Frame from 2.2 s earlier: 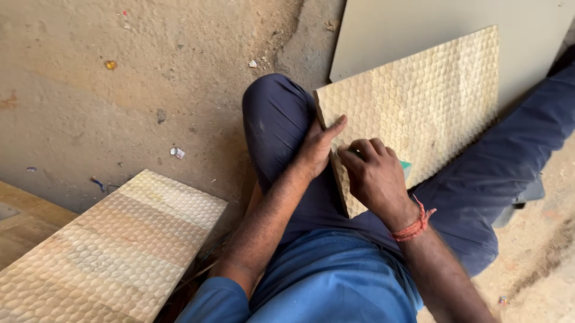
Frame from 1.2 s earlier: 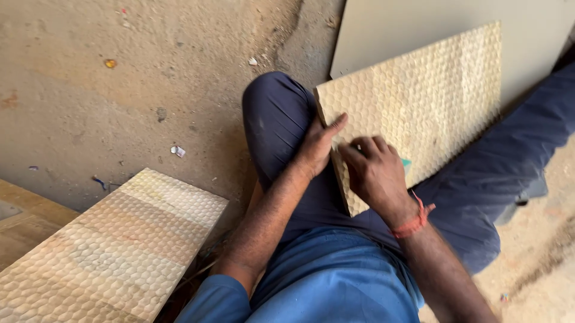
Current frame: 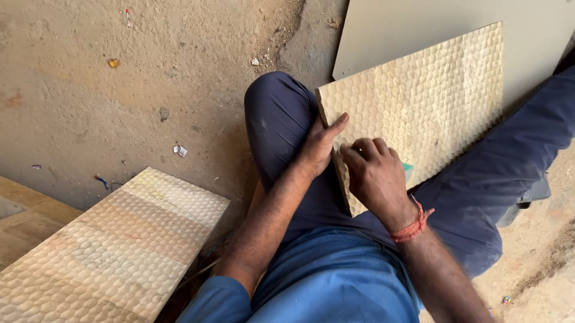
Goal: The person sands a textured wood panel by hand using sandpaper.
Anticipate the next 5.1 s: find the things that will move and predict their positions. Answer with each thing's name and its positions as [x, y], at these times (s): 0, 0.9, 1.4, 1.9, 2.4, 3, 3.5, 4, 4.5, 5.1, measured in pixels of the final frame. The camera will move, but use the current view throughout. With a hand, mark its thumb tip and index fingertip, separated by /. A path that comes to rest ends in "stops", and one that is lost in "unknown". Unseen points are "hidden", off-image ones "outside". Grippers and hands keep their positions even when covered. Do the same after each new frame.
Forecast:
folded green sandpaper: [380, 159] [380, 159] [381, 155] [381, 159] [377, 154] [370, 155] [360, 142] stops
right hand: [353, 166]/[342, 149] [353, 166]/[342, 149] [352, 161]/[344, 146] [353, 166]/[342, 152] [351, 164]/[342, 144] [356, 155]/[358, 145] [346, 145]/[357, 141] [346, 149]/[360, 152] [345, 149]/[354, 143] [345, 148]/[353, 142]

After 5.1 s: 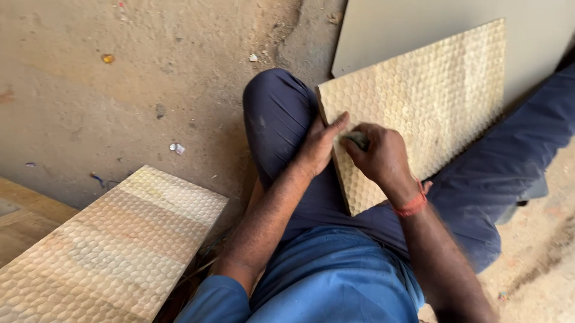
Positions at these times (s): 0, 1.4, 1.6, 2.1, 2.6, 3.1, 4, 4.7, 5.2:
left hand: [344, 116]/[344, 102] [344, 115]/[343, 100] [343, 114]/[343, 100] [344, 111]/[342, 96] [349, 87]/[342, 55] [344, 85]/[351, 67] stops

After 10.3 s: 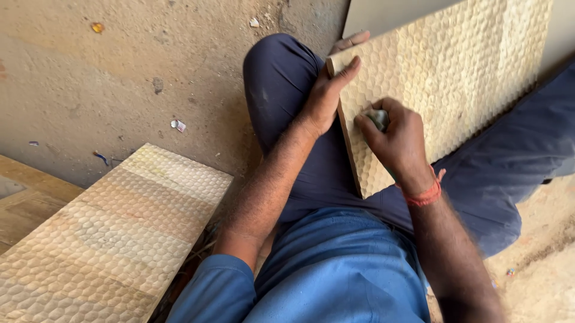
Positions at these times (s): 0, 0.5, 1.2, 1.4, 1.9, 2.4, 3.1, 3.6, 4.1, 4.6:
folded green sandpaper: [377, 118] [378, 123] [372, 119] [371, 109] [371, 119] [374, 112] [372, 111] [373, 117] [373, 115] [384, 107]
right hand: [359, 118]/[371, 113] [358, 122]/[372, 120] [354, 120]/[367, 113] [353, 110]/[367, 104] [353, 119]/[367, 113] [357, 110]/[370, 106] [354, 111]/[367, 105] [355, 117]/[370, 110] [355, 116]/[369, 111] [364, 106]/[374, 105]

